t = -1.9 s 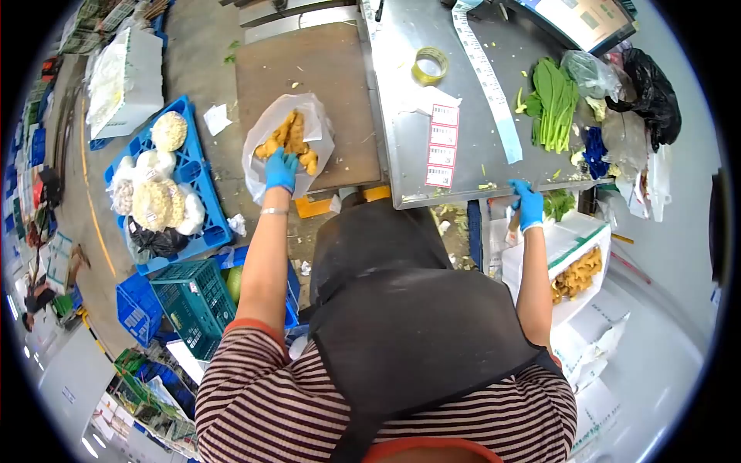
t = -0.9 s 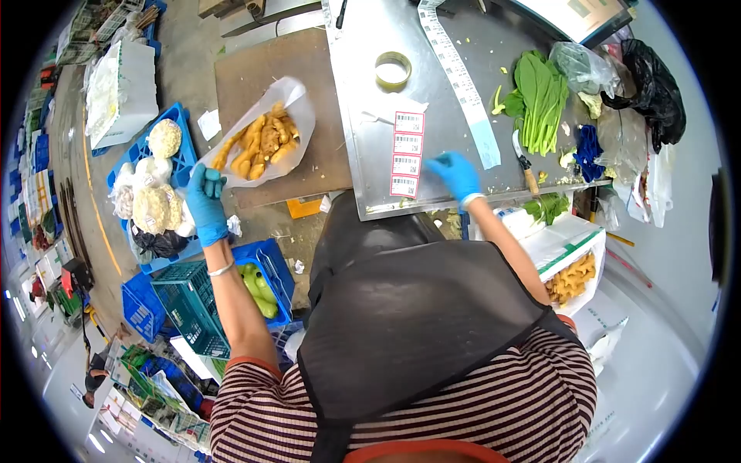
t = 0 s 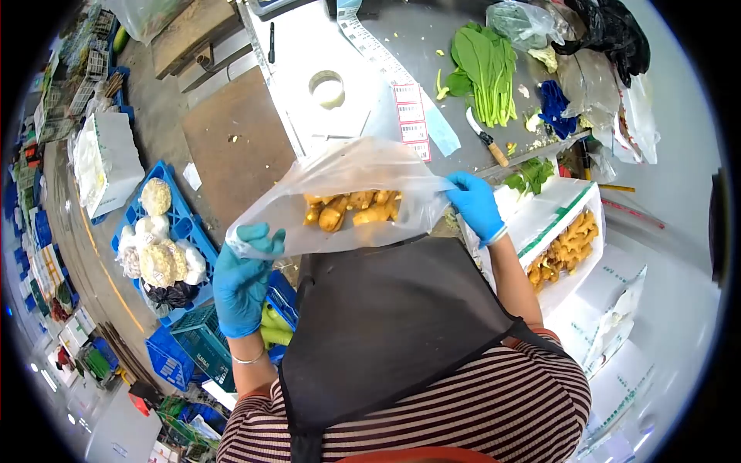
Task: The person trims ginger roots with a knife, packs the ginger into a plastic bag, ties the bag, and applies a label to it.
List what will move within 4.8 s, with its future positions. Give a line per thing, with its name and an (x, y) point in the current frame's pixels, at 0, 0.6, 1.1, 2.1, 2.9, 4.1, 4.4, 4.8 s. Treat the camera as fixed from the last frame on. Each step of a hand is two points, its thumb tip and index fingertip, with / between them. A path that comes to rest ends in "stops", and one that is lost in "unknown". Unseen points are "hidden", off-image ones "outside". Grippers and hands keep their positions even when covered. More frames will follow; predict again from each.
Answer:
knotted-handle clear bag of ginger: (353, 203) (349, 198) (339, 186) (366, 178) (362, 178) (383, 181) stops
strip of red-bordered labels: (411, 120) (411, 120) (411, 120) (411, 120) (411, 120) (432, 129) (420, 127) (404, 95)
single red-bordered barcode label: (406, 94) (406, 94) (406, 94) (406, 94) (406, 94) (438, 84) (441, 84) (421, 95)
left hand: (258, 266)/(254, 226) (290, 267)/(278, 217) (363, 213)/(379, 165) (368, 233)/(366, 230) (400, 244)/(384, 234) (432, 106)/(431, 104) (428, 101)/(426, 98) (379, 117)/(360, 121)
right hand: (446, 196)/(441, 185) (458, 167)/(479, 143) (382, 221)/(366, 208) (403, 147)/(408, 146) (391, 160)/(392, 151) (438, 97)/(436, 88) (458, 80)/(456, 83) (438, 113)/(436, 102)

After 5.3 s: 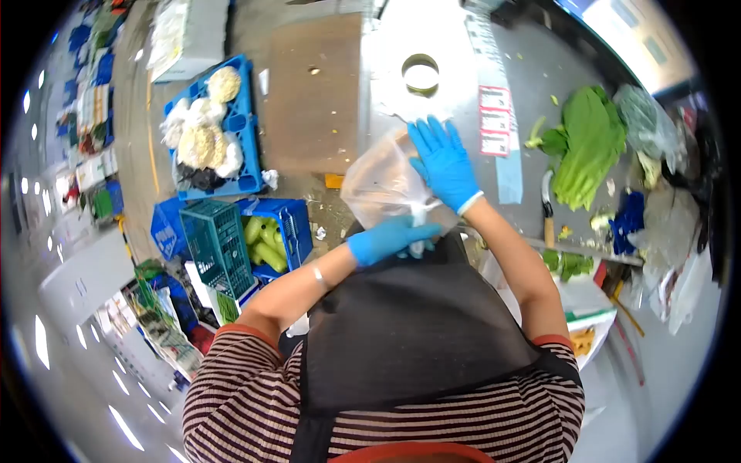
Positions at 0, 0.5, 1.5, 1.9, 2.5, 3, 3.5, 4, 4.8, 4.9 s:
knotted-handle clear bag of ginger: (391, 185) (213, 237) (157, 140) (141, 158) hidden hidden hidden hidden hidden hidden
clear plastic bag: hidden hidden hidden hidden hidden (515, 220) (553, 247) (529, 291) (521, 324) (510, 332)
single red-bordered barcode label: (420, 150) (342, 160) hidden hidden hidden hidden hidden hidden hidden hidden
left hand: (441, 231)/(441, 246) (240, 241)/(246, 262) (181, 141)/(186, 136) (303, 170)/(314, 167) (455, 238)/(461, 230) (450, 230)/(460, 224) (457, 237)/(463, 231) (460, 244)/(462, 231) (470, 346)/(477, 349) (480, 351)/(484, 351)
right hand: (432, 160)/(430, 132) (326, 177)/(318, 152) (264, 226)/(278, 220) (354, 263)/(365, 256) (518, 234)/(510, 231) (537, 232)/(535, 232) (532, 243)/(528, 243) (475, 308)/(470, 310) (501, 363)/(507, 345) (508, 372)/(514, 356)

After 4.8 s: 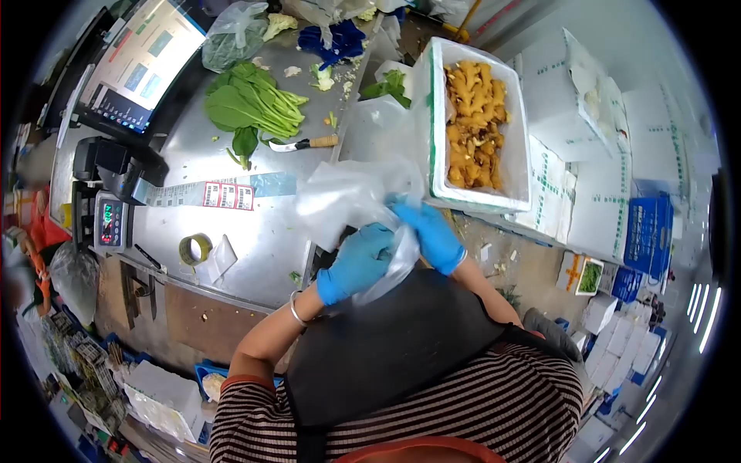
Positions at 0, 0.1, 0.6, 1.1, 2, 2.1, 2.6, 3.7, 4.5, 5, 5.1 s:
clear plastic bag: (361, 191) (375, 202) (474, 180) (558, 120) (332, 164) (335, 164) (325, 105) (382, 123) (408, 126) (393, 116) (377, 120)
large branching ginger root: (474, 95) (474, 95) (474, 95) (474, 95) (474, 95) (474, 95) (471, 91) (455, 97) (494, 137) (520, 163) (519, 157)
left hand: (384, 250)/(388, 242) (385, 241)/(388, 235) (389, 129)/(397, 135) (376, 144)/(361, 142) (326, 203)/(311, 188) (336, 199)/(321, 188) (342, 130)/(350, 81) (469, 116)/(471, 114) (498, 102)/(497, 111) (458, 111)/(453, 71) (421, 100)/(428, 59)
right hand: (412, 209)/(397, 201) (444, 192)/(427, 183) (512, 151)/(500, 149) (565, 133)/(568, 125) (429, 101)/(436, 75) (478, 102)/(479, 99) (485, 106)/(481, 109) (483, 101)/(477, 102) (507, 133)/(495, 127) (540, 155)/(527, 147) (536, 145)/(521, 137)

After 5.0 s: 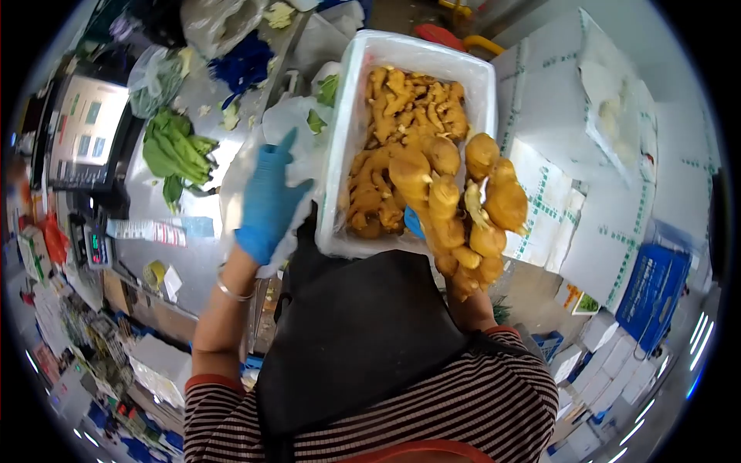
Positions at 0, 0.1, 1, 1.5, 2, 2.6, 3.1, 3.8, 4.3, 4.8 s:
clear plastic bag: (284, 162) (261, 173) (227, 297) (202, 362) (200, 340) stops
curved knife with wooden handle: (208, 192) (208, 192) (208, 192) (208, 192) (208, 192) (216, 190) (470, 156) (416, 152) (449, 172) (438, 164)
large branching ginger root: (461, 214) (455, 209) (247, 264) (203, 342) stops
medium hand-shaped ginger root: hidden hidden hidden hidden hidden hidden (336, 213) (362, 187) (377, 205) (355, 205)
left hand: (304, 185)/(292, 128) (235, 195)/(224, 144) (233, 396)/(231, 385) (192, 417)/(188, 410) (207, 390)/(205, 386) (175, 366)/(166, 367) (269, 288)/(267, 275) (347, 201)/(349, 188) (382, 229)/(372, 185) (353, 233)/(340, 186)
right hand: (476, 219)/(459, 202) (464, 209)/(444, 193) (213, 264)/(210, 265) (183, 354)/(187, 352) (193, 363)/(196, 357) (229, 190)/(220, 179) (447, 157)/(444, 153) (390, 165)/(404, 136) (416, 180)/(423, 178) (434, 162)/(420, 163)

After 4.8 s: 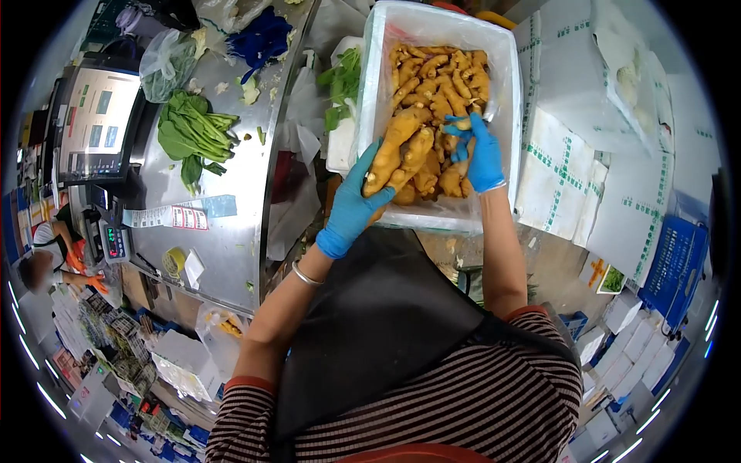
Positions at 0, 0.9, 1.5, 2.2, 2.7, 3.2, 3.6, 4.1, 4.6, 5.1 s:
curved knife with wooden handle: (475, 119) (436, 179) (454, 201) (461, 203) (476, 147) (447, 105) (410, 81) (481, 84) (255, 255) (204, 325)
medium hand-shaped ginger root: (397, 156) (405, 182) (413, 195) (430, 214) (396, 200) (313, 197) (346, 184) (318, 165) (186, 281) (213, 372)
long slender ginger piece: hidden hidden hidden hidden hidden hidden (438, 68) (439, 84) hidden hidden
left hand: (393, 190)/(377, 141) (400, 200)/(385, 177) (405, 217)/(397, 183) (396, 233)/(403, 194) (380, 229)/(371, 199) (319, 221)/(323, 210) (349, 214)/(355, 204) (326, 190)/(336, 183) (223, 274)/(230, 260) (221, 366)/(220, 355)
right hand: (471, 116)/(455, 120) (425, 208)/(428, 187) (436, 223)/(434, 218) (460, 206)/(463, 181) (463, 153)/(463, 153) (424, 117)/(430, 126) (419, 87)/(415, 79) (463, 96)/(458, 103) (246, 283)/(246, 269) (208, 342)/(197, 321)

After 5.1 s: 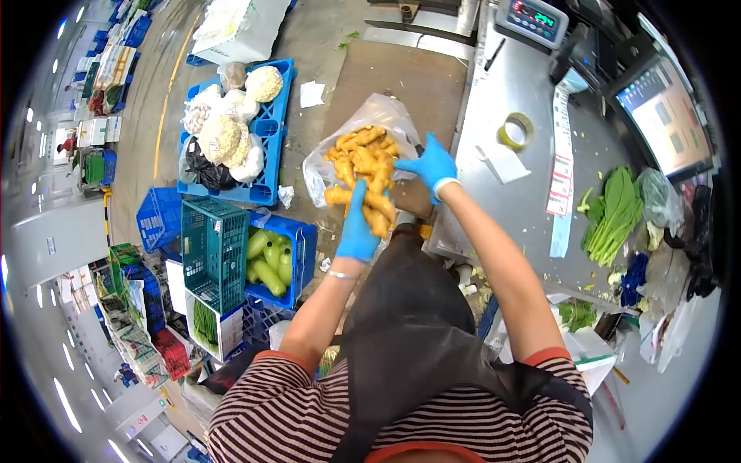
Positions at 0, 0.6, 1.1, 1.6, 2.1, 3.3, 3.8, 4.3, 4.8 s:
clear plastic bag: (361, 148) (368, 136) (359, 130) stops
curved knife with wooden handle: (421, 150) (425, 146) (538, 215) (543, 224) stops
medium hand-shaped ginger root: (366, 185) (358, 149) (377, 135) hidden hidden hidden hidden hidden hidden
small knobby ginger piece: hidden hidden hidden hidden hidden (573, 376) (564, 398) (562, 396) (563, 391)
left hand: (361, 184)/(377, 181) (350, 162)/(352, 156) (415, 181)/(403, 157) (557, 389)/(574, 382) (508, 402)/(525, 394) (529, 412)/(539, 407) (577, 391)/(571, 393) stops
right hand: (403, 163)/(430, 140) (410, 152)/(408, 154) (535, 239)/(548, 220) (552, 396)/(564, 392) (565, 388)/(574, 389) (568, 387)/(575, 381) (564, 410)/(567, 400) (554, 403)/(550, 399) (547, 401)/(548, 395)

